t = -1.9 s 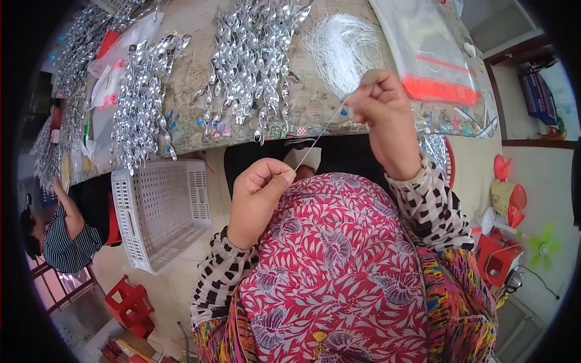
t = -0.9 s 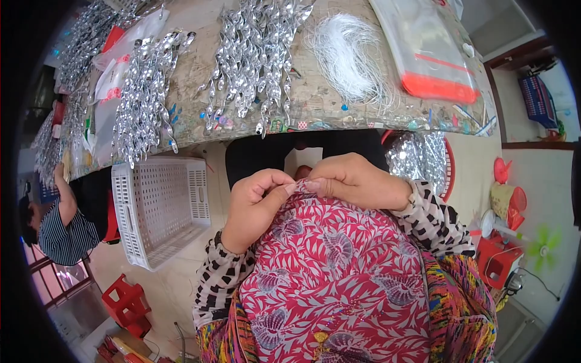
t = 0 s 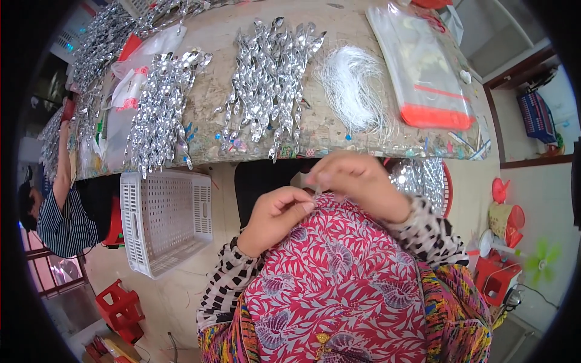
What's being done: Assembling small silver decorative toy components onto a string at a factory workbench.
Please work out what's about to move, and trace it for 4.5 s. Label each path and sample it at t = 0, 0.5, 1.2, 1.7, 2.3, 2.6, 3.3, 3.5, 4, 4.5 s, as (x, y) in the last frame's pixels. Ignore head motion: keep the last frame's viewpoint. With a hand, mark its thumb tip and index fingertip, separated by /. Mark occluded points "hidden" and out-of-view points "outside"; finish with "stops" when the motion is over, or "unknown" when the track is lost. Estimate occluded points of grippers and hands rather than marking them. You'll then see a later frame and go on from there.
twisted silver strip: hidden hidden hidden hidden (275, 195) (179, 134) (149, 77) hidden hidden hidden
thin white string: (317, 193) (314, 185) (310, 173) (320, 168) hidden hidden hidden hidden hidden hidden
left hand: (310, 205)/(311, 204) (302, 189)/(308, 191) (300, 179)/(309, 178) (301, 182)/(304, 181) (272, 204)/(278, 201) (176, 150)/(180, 145) (156, 84)/(142, 77) (266, 170)/(290, 120) unknown
right hand: (325, 178)/(320, 186) (314, 185)/(317, 181) (316, 167)/(321, 175) (336, 150)/(333, 157) (353, 121)/(349, 132) (319, 164)/(307, 161) (319, 188)/(312, 187) (310, 192)/(305, 193) (321, 196)/(315, 192) (325, 202)/(319, 199)

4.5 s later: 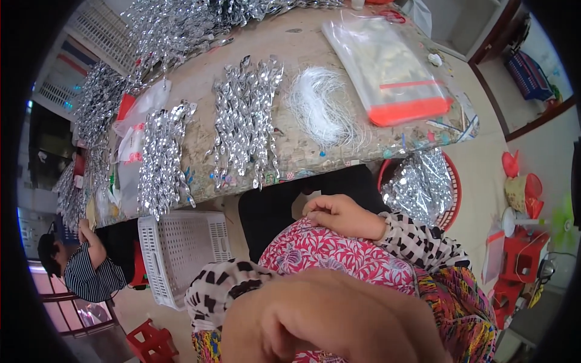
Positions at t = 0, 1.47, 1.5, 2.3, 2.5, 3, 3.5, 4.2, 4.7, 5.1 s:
right hand: (311, 218)/(307, 216) (328, 264)/(324, 259) (327, 267)/(323, 261) (319, 242)/(316, 237) (315, 236)/(311, 232) (321, 223)/(319, 218) (392, 94)/(390, 86) (401, 92)/(402, 90) (343, 179)/(339, 175) (327, 201)/(322, 195)

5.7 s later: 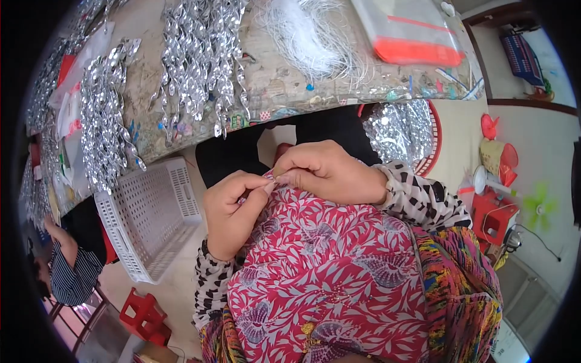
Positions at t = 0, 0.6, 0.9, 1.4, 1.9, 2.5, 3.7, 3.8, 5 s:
thin white string: (271, 179) (309, 118) (321, 148) (298, 115) (308, 131) (299, 147) (270, 99) (276, 110) (260, 134)
twisted silver strip: hidden hidden hidden hidden (172, 34) (172, 24) (248, 139) (249, 139) (249, 153)
left hand: (266, 188)/(268, 183) (227, 189)/(230, 183) (232, 188)/(231, 180) (149, 104)/(149, 99) (169, 22)/(160, 35) (173, 22)/(166, 34) (236, 151)/(254, 134) (234, 150)/(252, 133) (253, 164)/(251, 133)
right hand: (287, 183)/(282, 178) (325, 118)/(322, 116) (335, 114)/(337, 117) (316, 119)/(316, 122) (321, 137)/(321, 139) (311, 150)/(311, 152) (289, 116)/(286, 113) (291, 124)/(288, 120) (275, 138)/(274, 137)

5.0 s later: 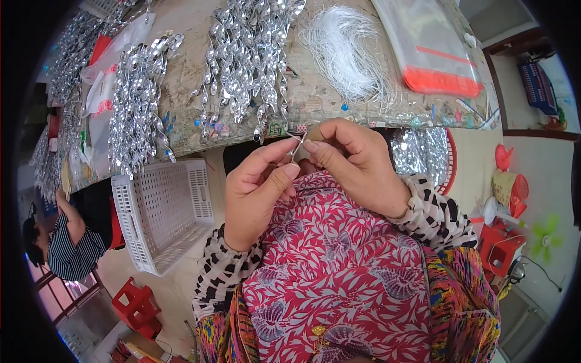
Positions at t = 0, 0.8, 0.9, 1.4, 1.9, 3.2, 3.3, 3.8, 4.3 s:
thin white string: (300, 142) (307, 119) (304, 118) (316, 116) (302, 147) (304, 152) (304, 145) (294, 157) (307, 183)
twisted silver strip: (289, 158) (285, 144) (279, 144) (278, 144) (201, 237) hidden hidden hidden hidden
left hand: (292, 169)/(292, 140) (282, 162)/(284, 134) (276, 159)/(278, 132) (275, 161)/(275, 132) (281, 171)/(295, 142) (298, 167)/(305, 166) (296, 163)/(303, 162) (292, 162)/(298, 162) (303, 173)/(306, 175)
right hand: (314, 147)/(313, 147) (320, 103)/(318, 105) (325, 100)/(322, 103) (353, 95)/(351, 100) (299, 161)/(283, 122) (332, 130)/(320, 141) (324, 125)/(313, 134) (319, 179)/(305, 170) (315, 171)/(316, 157)

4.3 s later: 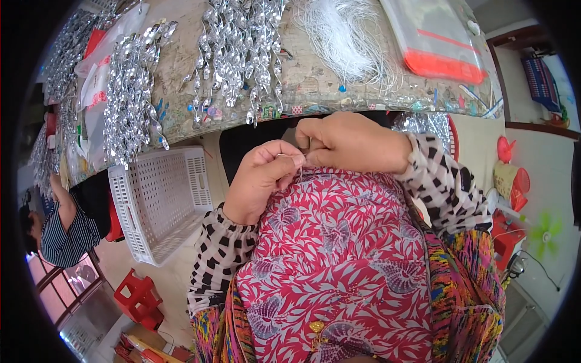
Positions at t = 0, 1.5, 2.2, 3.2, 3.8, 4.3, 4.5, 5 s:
thin white string: (301, 167) (319, 77) hidden hidden hidden hidden hidden hidden
twisted silver strip: hidden (247, 139) (109, 74) hidden hidden hidden hidden hidden
twisted silver strip: hidden hidden hidden (232, 88) (307, 133) (303, 144) stops
left hand: (297, 156)/(300, 158) (231, 158)/(240, 150) (111, 70)/(106, 67) (221, 127)/(209, 138) (296, 153)/(298, 133) (298, 154)/(305, 155) (298, 156)/(302, 153) unknown
right hand: (310, 154)/(310, 140) (344, 75)/(342, 66) (327, 86)/(325, 76) (336, 75)/(331, 64) (301, 142)/(296, 141) (379, 83)/(379, 74) (382, 85)/(383, 80) (360, 81)/(354, 71)

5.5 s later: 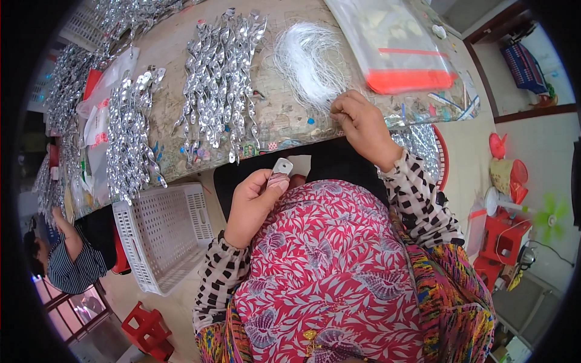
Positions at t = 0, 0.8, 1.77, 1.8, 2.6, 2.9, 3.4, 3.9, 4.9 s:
twisted silver strip: (280, 172) (298, 133) (280, 136) (279, 136) (272, 147) (273, 150) (276, 151) (275, 156) (271, 154)
thin white string: hidden (321, 128) hidden hidden hidden (290, 160) (292, 148) (291, 162) (290, 160)
left hand: (285, 182)/(287, 179) (307, 140)/(309, 139) (287, 146)/(289, 146) (288, 147)/(290, 145) (283, 159)/(285, 154) (284, 164)/(285, 162) (286, 160)/(284, 159) (288, 163)/(287, 166) (282, 162)/(280, 167)
right hand: (340, 116)/(338, 112) (322, 133)/(322, 130) (310, 135)/(305, 124) (301, 144)/(296, 134) (296, 162)/(286, 147) (300, 163)/(298, 157) (308, 152)/(308, 152) (305, 170)/(296, 160) (305, 166)/(302, 159)

